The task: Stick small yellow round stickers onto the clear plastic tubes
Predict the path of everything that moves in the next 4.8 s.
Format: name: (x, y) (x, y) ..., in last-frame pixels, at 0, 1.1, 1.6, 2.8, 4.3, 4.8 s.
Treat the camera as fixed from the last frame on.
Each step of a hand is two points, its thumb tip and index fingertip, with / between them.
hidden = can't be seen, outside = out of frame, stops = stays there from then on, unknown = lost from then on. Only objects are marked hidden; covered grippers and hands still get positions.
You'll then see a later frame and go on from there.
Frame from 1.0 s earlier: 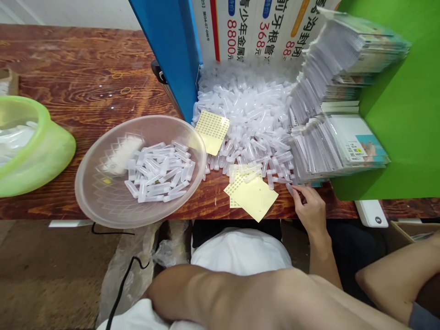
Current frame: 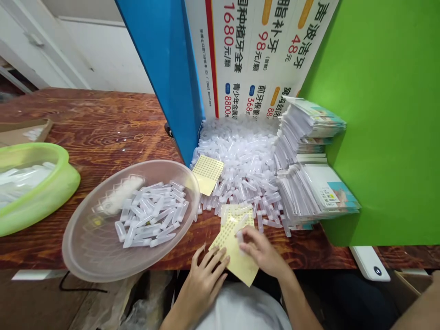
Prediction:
clear plastic tube: (240, 235) (244, 229) (244, 229) (243, 233) (252, 223) (251, 224)
left hand: (221, 273)/(230, 260) (228, 229)/(230, 231) (227, 230)/(230, 232) (228, 230)/(230, 232) (246, 229)/(245, 235) (247, 229)/(244, 236)
right hand: (239, 244)/(237, 242) (242, 234)/(242, 230) (242, 233)/(242, 230) (241, 236)/(238, 231) (255, 220)/(256, 213) (255, 219)/(255, 214)

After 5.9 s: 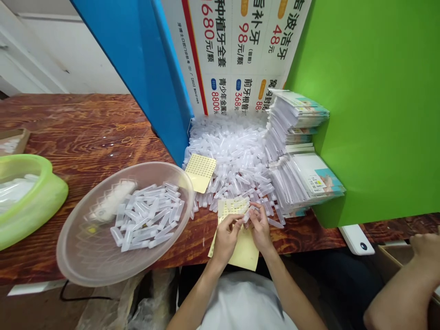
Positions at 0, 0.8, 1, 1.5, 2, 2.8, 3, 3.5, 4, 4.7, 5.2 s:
clear plastic tube: (247, 214) (230, 218) hidden hidden hidden hidden hidden hidden hidden hidden hidden
clear plastic tube: hidden hidden hidden (273, 223) (238, 217) stops
left hand: (242, 219)/(244, 218) (223, 229)/(226, 220) (148, 222)/(145, 210) (226, 235)/(232, 229) (225, 228)/(228, 232) (225, 226)/(229, 230) (224, 226)/(228, 232) (224, 226)/(228, 231) (224, 227)/(229, 230) (224, 227)/(228, 227) (223, 227)/(226, 230)
right hand: (251, 210)/(250, 205) (252, 216)/(249, 208) (265, 212)/(261, 209) (272, 222)/(267, 220) (239, 219)/(238, 217) (236, 217)/(235, 217) stops

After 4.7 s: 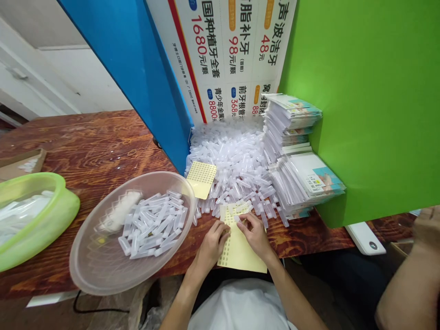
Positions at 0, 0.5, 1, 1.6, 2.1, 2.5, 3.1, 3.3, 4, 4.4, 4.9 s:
clear plastic tube: (239, 220) (238, 220) (238, 219) (235, 223) (234, 224) (235, 225) (224, 224) (158, 212) hidden hidden hidden
clear plastic tube: hidden hidden hidden hidden hidden hidden hidden hidden (259, 217) (239, 216) (238, 216)
left hand: (228, 232)/(231, 232) (227, 232)/(229, 235) (228, 230)/(229, 233) (233, 219)/(232, 223) (232, 219)/(231, 218) (236, 225)/(234, 223) (217, 230)/(218, 225) (160, 227)/(156, 218) (231, 238)/(234, 236) (232, 236)/(234, 234) (229, 232)/(233, 234)
right hand: (238, 222)/(238, 221) (238, 222)/(237, 221) (238, 222)/(237, 220) (236, 225)/(234, 223) (236, 225)/(233, 223) (238, 226)/(234, 226) (243, 231)/(238, 225) (263, 213)/(259, 211) (259, 217)/(255, 212) (241, 219)/(239, 216) (240, 220)/(238, 216)

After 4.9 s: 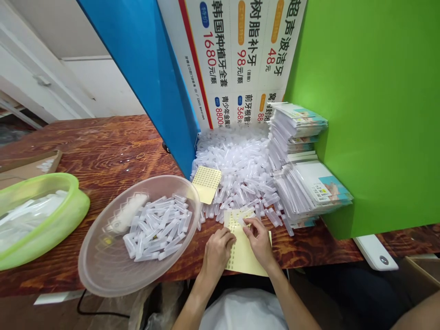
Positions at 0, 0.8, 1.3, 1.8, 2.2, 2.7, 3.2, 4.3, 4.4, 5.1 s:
clear plastic tube: (242, 223) (241, 224) (239, 222) (238, 221) (236, 226) (236, 226) (236, 227) (235, 231) (236, 232) hidden
left hand: (232, 238)/(236, 241) (232, 240)/(235, 243) (231, 237)/(233, 240) (231, 233)/(232, 239) (231, 222)/(231, 226) (231, 222)/(231, 226) (232, 222)/(232, 226) (233, 227)/(235, 229) (233, 228)/(235, 230) (180, 240)/(183, 232)
right hand: (244, 227)/(242, 222) (243, 226)/(241, 223) (241, 225)/(239, 222) (241, 225)/(239, 223) (240, 228)/(236, 226) (240, 229)/(236, 226) (240, 230)/(236, 228) (239, 231)/(236, 231) (239, 232)/(235, 231) (253, 220)/(244, 219)

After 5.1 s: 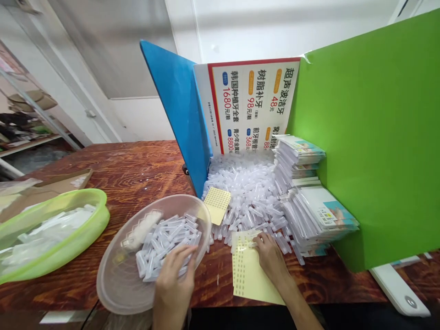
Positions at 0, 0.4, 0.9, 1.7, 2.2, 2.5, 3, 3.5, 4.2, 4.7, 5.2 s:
clear plastic tube: (253, 244) (255, 244) (254, 244) (254, 244) (259, 249) stops
left hand: (195, 256)/(198, 249) (244, 269)/(247, 269) (240, 268)/(244, 273) (240, 267)/(245, 268) (242, 264)/(245, 267) (244, 256)/(244, 261) (254, 249)/(252, 256) (254, 248)/(252, 256) (255, 248)/(252, 256) (254, 248)/(252, 255) (261, 255)/(259, 251)
right hand: (263, 245)/(253, 244) (257, 247)/(255, 245) (255, 246)/(254, 246) (255, 246)/(255, 245) (261, 245)/(263, 231) (265, 245)/(265, 235) (266, 243)/(266, 237) (265, 244)/(266, 239) stops

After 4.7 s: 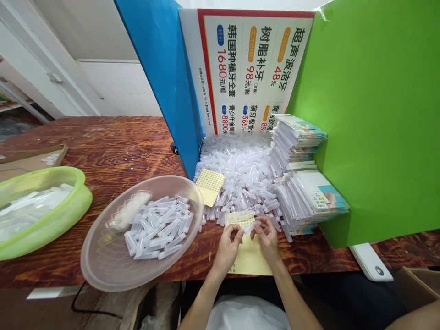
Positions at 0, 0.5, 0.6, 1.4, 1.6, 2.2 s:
left hand: (245, 229)/(242, 234) (251, 235)/(249, 231) (254, 239)/(251, 236) (223, 211)/(224, 200) (211, 231)/(214, 224) (215, 259)/(220, 257)

